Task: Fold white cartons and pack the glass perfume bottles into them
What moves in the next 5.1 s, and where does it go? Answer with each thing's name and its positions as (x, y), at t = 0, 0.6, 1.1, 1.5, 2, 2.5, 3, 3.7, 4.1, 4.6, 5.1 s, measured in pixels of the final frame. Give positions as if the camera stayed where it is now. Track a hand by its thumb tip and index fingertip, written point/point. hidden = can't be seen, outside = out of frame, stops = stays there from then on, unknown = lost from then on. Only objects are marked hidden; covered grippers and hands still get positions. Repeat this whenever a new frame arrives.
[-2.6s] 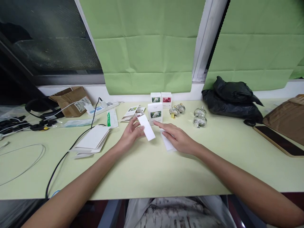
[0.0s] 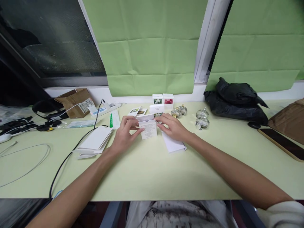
small white printed carton: (148, 127) (148, 128) (148, 127) (148, 127) (144, 126) (142, 125) (139, 121) (138, 115) stops
small white printed carton: (157, 112) (157, 112) (157, 112) (157, 112) (157, 112) (157, 112) (157, 112) (157, 112) (157, 112) (161, 117) (175, 127)
stack of white notched card inserts: (173, 142) (173, 142) (173, 142) (173, 142) (173, 142) (173, 142) (173, 142) (173, 142) (176, 141) (184, 143) (186, 145)
left hand: (142, 129)/(140, 124) (139, 126)/(138, 127) (142, 128)/(142, 125) (146, 131)/(142, 124) (145, 130)/(136, 117) (145, 128)/(136, 121) (144, 125)/(136, 117) (136, 129)/(123, 119) (165, 133)/(162, 123) (161, 109)/(163, 101) (169, 122)/(167, 123)
right hand: (159, 125)/(153, 121) (162, 127)/(153, 125) (155, 124)/(151, 123) (155, 123)/(151, 121) (155, 125)/(147, 123) (169, 120)/(162, 119) (174, 124)/(169, 123) (173, 130)/(171, 126) (173, 132)/(174, 131) (181, 134)/(183, 132) (183, 134)/(186, 133)

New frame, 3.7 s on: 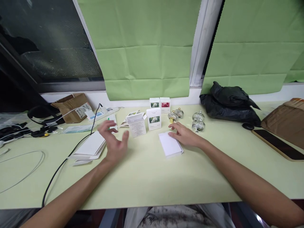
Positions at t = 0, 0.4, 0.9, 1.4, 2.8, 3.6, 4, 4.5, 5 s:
small white printed carton: (154, 119) (154, 119) (157, 121) (171, 130) (158, 134) (157, 141) (157, 141) (156, 142) (158, 147)
stack of white notched card inserts: (170, 144) (171, 144) (179, 146) (181, 148) (181, 146) (182, 146) (183, 150) stops
left hand: (133, 133)/(120, 124) (162, 137)/(159, 126) (158, 113)/(159, 104) (165, 126)/(163, 126) (153, 126)/(161, 127) (144, 123)/(136, 120) (141, 122)/(129, 117) (140, 130)/(133, 124) (137, 136)/(130, 129)
right hand: (170, 133)/(169, 129) (171, 135)/(172, 134) (178, 137)/(180, 135) (180, 137)/(183, 135) (178, 135)/(179, 135) (177, 134)/(178, 134) (157, 131)/(160, 128) (151, 146)/(157, 135) (153, 146)/(162, 140)

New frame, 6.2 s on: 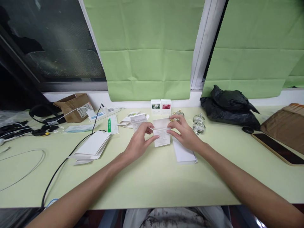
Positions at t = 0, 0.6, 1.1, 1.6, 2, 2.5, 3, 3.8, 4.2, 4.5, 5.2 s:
stack of white notched card inserts: (184, 149) (184, 149) (184, 149) (185, 152) (184, 152) (171, 146) (167, 142) (163, 137) stops
left hand: (157, 136)/(153, 129) (156, 136)/(152, 129) (157, 135)/(152, 129) (158, 138)/(148, 121) (161, 157)/(154, 141) (166, 152)/(164, 142) (165, 151)/(166, 140) (159, 143)/(162, 134) stops
right hand: (170, 131)/(168, 129) (174, 130)/(170, 127) (172, 130)/(170, 129) (184, 147)/(184, 138) (186, 141)/(189, 137) (184, 148)/(182, 136) (177, 142)/(172, 132) (175, 150)/(174, 139) (176, 141)/(175, 133) (175, 150)/(174, 131) (177, 139)/(172, 124)

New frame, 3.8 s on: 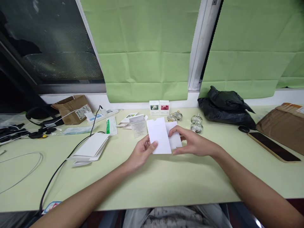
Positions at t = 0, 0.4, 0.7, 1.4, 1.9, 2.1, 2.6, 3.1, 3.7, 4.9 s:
stack of white notched card inserts: (161, 136) (162, 137) (161, 136) (161, 136) (162, 138) (161, 136) (157, 133) (158, 133) (159, 136) (175, 117)
left hand: (158, 142)/(161, 134) (159, 144)/(161, 134) (158, 142)/(160, 133) (158, 143)/(160, 134) (162, 145)/(162, 135) (159, 142)/(159, 134) (153, 136)/(156, 131) (156, 139)/(157, 130) (159, 143)/(158, 136) (153, 132)/(152, 121)
right hand: (174, 149)/(172, 139) (175, 141)/(173, 133) (174, 149)/(172, 131) (176, 139)/(171, 124) (172, 141)/(166, 136) (174, 140)/(168, 129) (170, 153)/(167, 141) (170, 143)/(172, 130) (171, 141)/(170, 135) (180, 125)/(184, 126)

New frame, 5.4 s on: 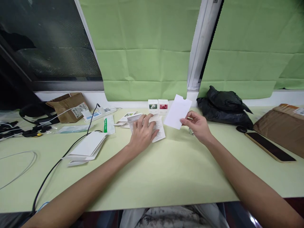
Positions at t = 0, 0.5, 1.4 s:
small white printed carton: (157, 129) (174, 125) outside
stack of white notched card inserts: (178, 112) (194, 103) (295, 24)
left hand: (156, 129)/(155, 124) (167, 125)/(165, 123) (267, 66)/(273, 67)
right hand: (182, 120)/(186, 121) (201, 111)/(201, 113) outside

